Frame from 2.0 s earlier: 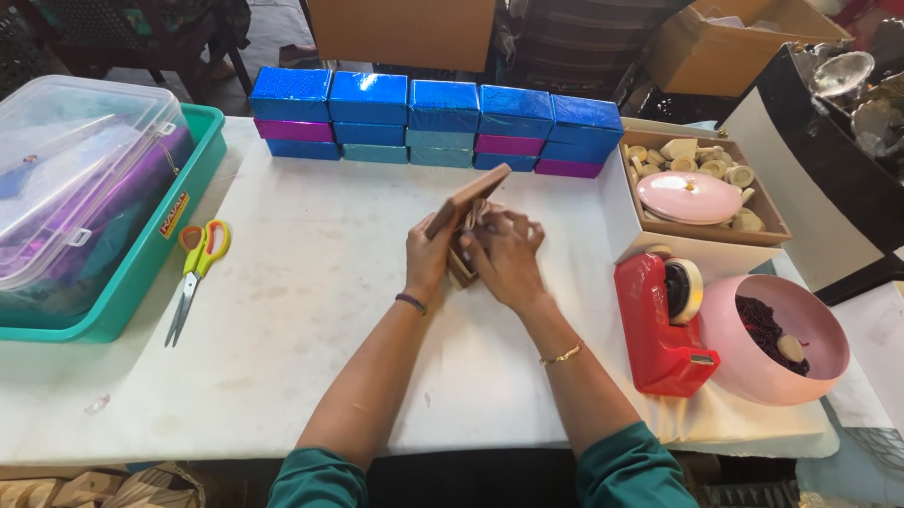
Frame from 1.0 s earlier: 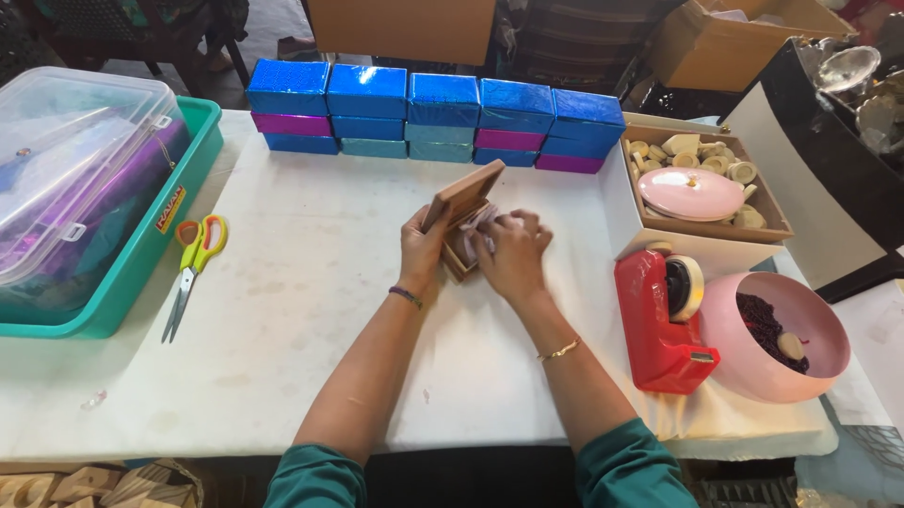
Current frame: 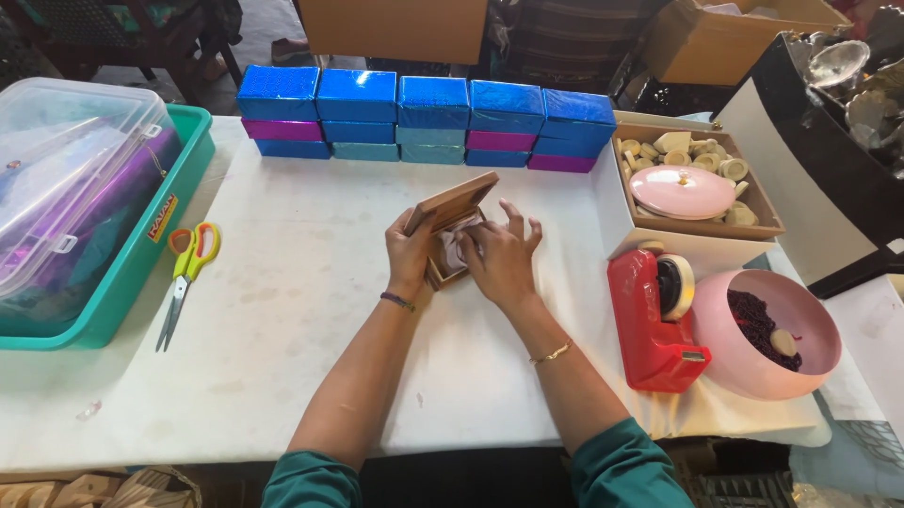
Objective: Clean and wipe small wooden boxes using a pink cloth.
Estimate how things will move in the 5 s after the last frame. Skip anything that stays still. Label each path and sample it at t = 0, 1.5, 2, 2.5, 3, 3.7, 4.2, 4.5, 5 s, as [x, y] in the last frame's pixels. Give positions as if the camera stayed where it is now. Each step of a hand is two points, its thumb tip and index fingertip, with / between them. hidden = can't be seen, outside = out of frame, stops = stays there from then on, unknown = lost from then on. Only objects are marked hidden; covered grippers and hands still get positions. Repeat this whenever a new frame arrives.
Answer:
small hinged wooden box: [452, 227] [476, 251] [476, 252] [469, 246] [474, 246] [480, 243] [466, 234] [471, 243] [474, 250]
pale pink cloth: [456, 243] [486, 232] [496, 238] [454, 236] [471, 236] [482, 244] [475, 219] [477, 219] [473, 228]
left hand: [430, 211]/[437, 215] [445, 217]/[460, 238] [443, 215]/[452, 246] [435, 208]/[454, 234] [448, 214]/[454, 237] [456, 217]/[460, 234] [434, 210]/[455, 222] [440, 214]/[463, 230] [444, 213]/[465, 232]
right hand: [461, 237]/[463, 235] [490, 221]/[494, 212] [501, 218]/[509, 211] [463, 248]/[448, 241] [463, 252]/[456, 241] [495, 211]/[484, 215] [469, 244]/[455, 214] [485, 230]/[473, 210] [481, 235]/[469, 215]

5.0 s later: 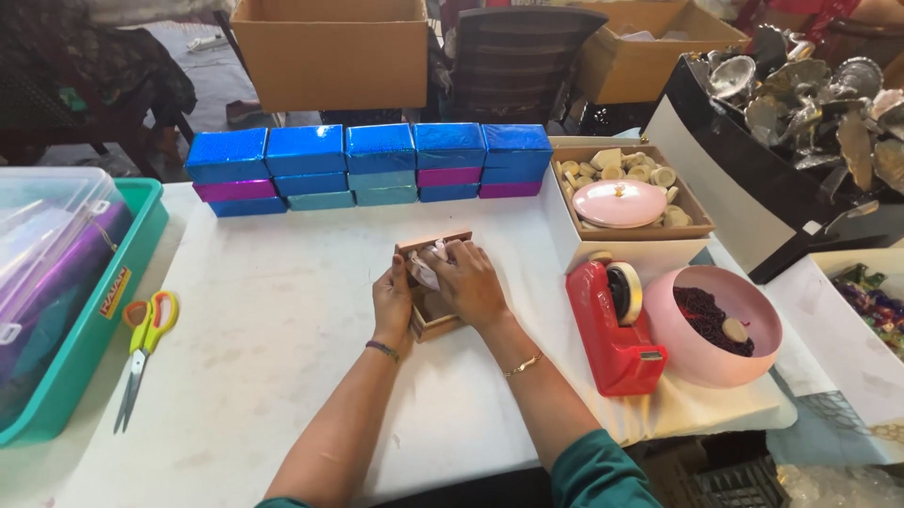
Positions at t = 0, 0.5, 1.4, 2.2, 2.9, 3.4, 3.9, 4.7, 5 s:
pale pink cloth: [428, 264] [437, 282] [439, 260] [426, 296] [424, 304] [444, 270] [438, 277] [444, 267] [427, 276]
right hand: [436, 270]/[422, 252] [440, 267]/[440, 259] [444, 244]/[441, 233] [427, 283]/[421, 270] [416, 282]/[409, 268] [449, 253]/[453, 237] [433, 267]/[436, 256] [443, 257]/[451, 245] [428, 279]/[423, 261]

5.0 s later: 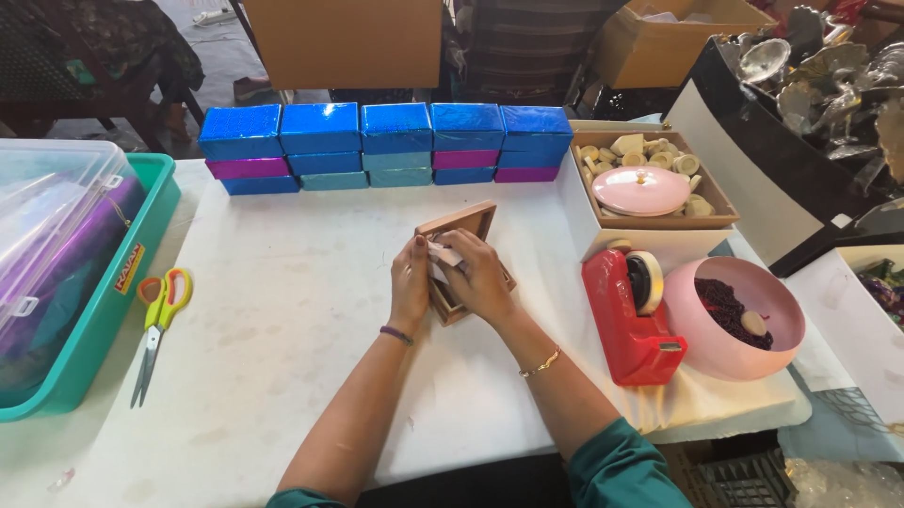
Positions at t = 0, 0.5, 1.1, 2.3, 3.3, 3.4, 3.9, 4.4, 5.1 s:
small hinged wooden box: [458, 261] [442, 260] [454, 270] [447, 258] [442, 262] [436, 252] [432, 254] [447, 263] [441, 257]
pale pink cloth: [444, 257] [445, 249] [458, 253] [437, 264] [460, 249] [466, 252] [438, 272] [454, 255] [480, 227]
left hand: [420, 239]/[439, 245] [411, 233]/[426, 250] [425, 239]/[436, 257] [417, 233]/[426, 248] [417, 234]/[420, 255] [410, 229]/[414, 250] [416, 232]/[411, 247] [453, 257]/[430, 245] [414, 235]/[413, 244]
right hand: [445, 259]/[440, 241] [457, 260]/[447, 238] [450, 241]/[468, 242] [433, 274]/[429, 251] [459, 264]/[460, 244] [463, 256]/[466, 243] [428, 294]/[421, 287] [458, 268]/[456, 257] [473, 226]/[481, 221]

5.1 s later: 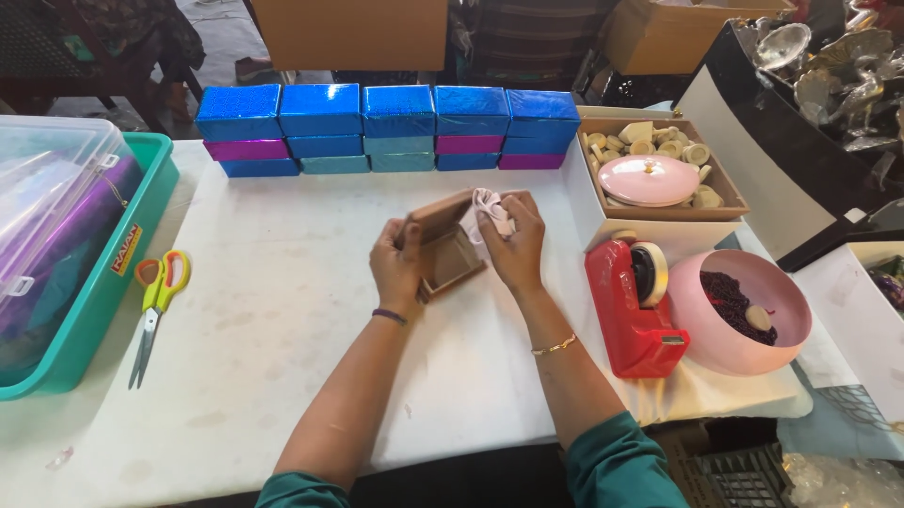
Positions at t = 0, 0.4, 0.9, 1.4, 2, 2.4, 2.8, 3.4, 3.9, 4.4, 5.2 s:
small hinged wooden box: [445, 246] [482, 276] [480, 279] [481, 279] [482, 281] [481, 279] [481, 277] [490, 280] [486, 282] [479, 284] [490, 279]
pale pink cloth: [486, 216] [490, 238] [486, 242] [499, 236] [504, 236] [462, 266] [494, 239] [515, 233] [491, 249] [472, 260] [515, 232]
left hand: [418, 223]/[417, 232] [461, 258]/[469, 243] [463, 261]/[469, 245] [461, 262]/[469, 246] [467, 262]/[471, 249] [468, 265]/[470, 256] [462, 264]/[470, 250] [469, 265]/[476, 251] stops
right hand: [479, 215]/[487, 209] [503, 223]/[493, 235] [498, 230]/[488, 238] [506, 224]/[494, 240] [509, 224]/[498, 237] [462, 256]/[467, 257] [512, 220]/[500, 234] [529, 218]/[517, 233] [508, 234]/[500, 244] [483, 242]/[477, 248] [525, 218]/[512, 235]

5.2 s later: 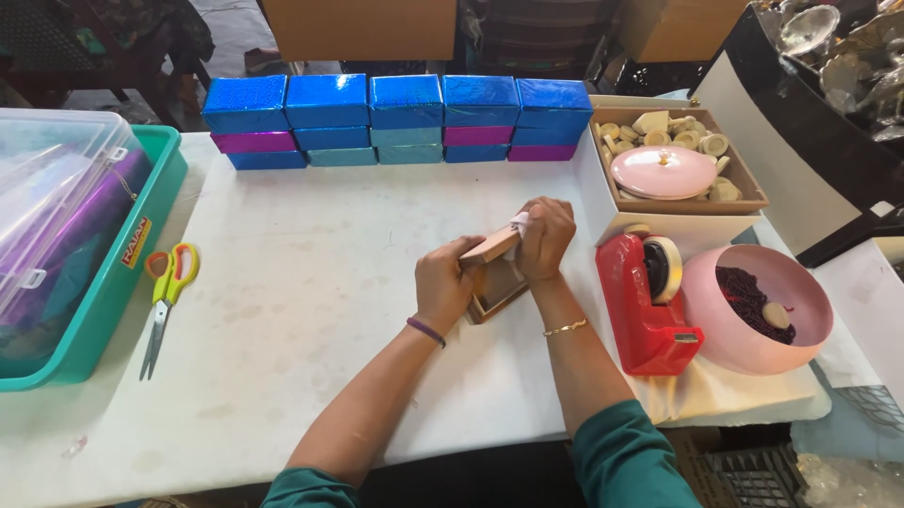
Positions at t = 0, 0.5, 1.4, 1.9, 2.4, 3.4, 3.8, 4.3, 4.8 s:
small hinged wooden box: [494, 271] [493, 277] [497, 276] [516, 265] [517, 256] [520, 253] [510, 250] [497, 257] [487, 247]
pale pink cloth: [520, 223] [493, 243] [513, 227] [547, 225] [462, 258] [523, 236] [546, 228] hidden hidden
left hand: [471, 260]/[482, 238] [474, 262]/[484, 243] [474, 262]/[485, 243] [492, 265]/[501, 238] [470, 267]/[472, 264] [478, 266]/[478, 253] [480, 268]/[486, 239] [503, 285]/[491, 228] [485, 263]/[464, 222]
right hand: [530, 209]/[517, 226] [505, 222]/[500, 239] [528, 205]/[517, 222] [587, 192]/[549, 215] [461, 219]/[468, 236] [466, 215]/[473, 237] [560, 178]/[555, 198] [495, 210]/[492, 210] [504, 205]/[503, 207]

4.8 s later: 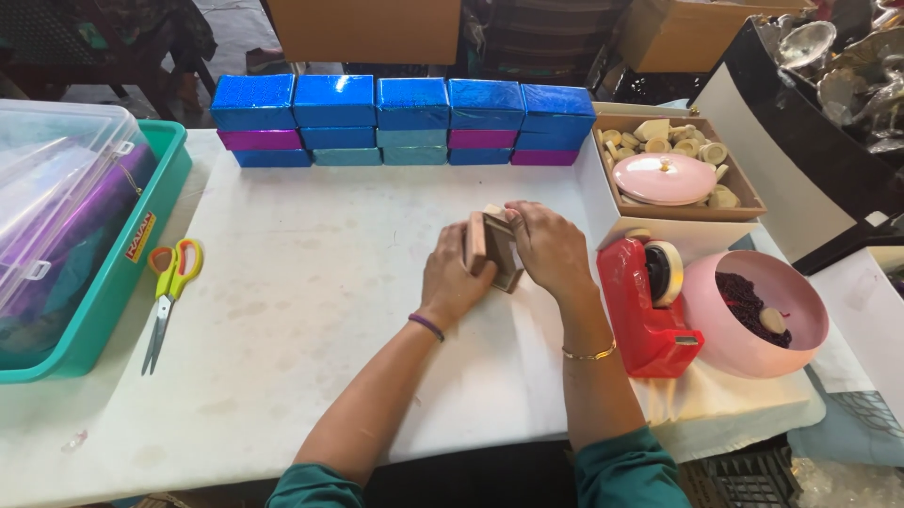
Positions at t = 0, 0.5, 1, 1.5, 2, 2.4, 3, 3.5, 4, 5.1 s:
small hinged wooden box: [493, 250] [506, 256] [464, 230] [479, 230] [481, 272] [481, 280] [485, 277] [485, 279] [484, 276] [501, 266]
pale pink cloth: hidden hidden [490, 212] [513, 206] [492, 240] [459, 241] [482, 238] [467, 245] [460, 241] [502, 251]
left hand: [491, 265]/[471, 224] [512, 282]/[492, 229] [450, 230]/[434, 209] [465, 234]/[453, 208] [466, 255]/[461, 242] [465, 254]/[456, 251] [470, 260]/[464, 245] [470, 258]/[464, 250] [469, 257]/[463, 252] [495, 280]/[494, 238]
right hand: [513, 208]/[510, 210] [519, 202]/[507, 203] [511, 195]/[496, 180] [509, 225]/[507, 181] [479, 261]/[471, 225] [465, 224]/[462, 220] [489, 216]/[489, 219] [473, 223]/[474, 224] [459, 233]/[462, 225] [514, 237]/[514, 234]

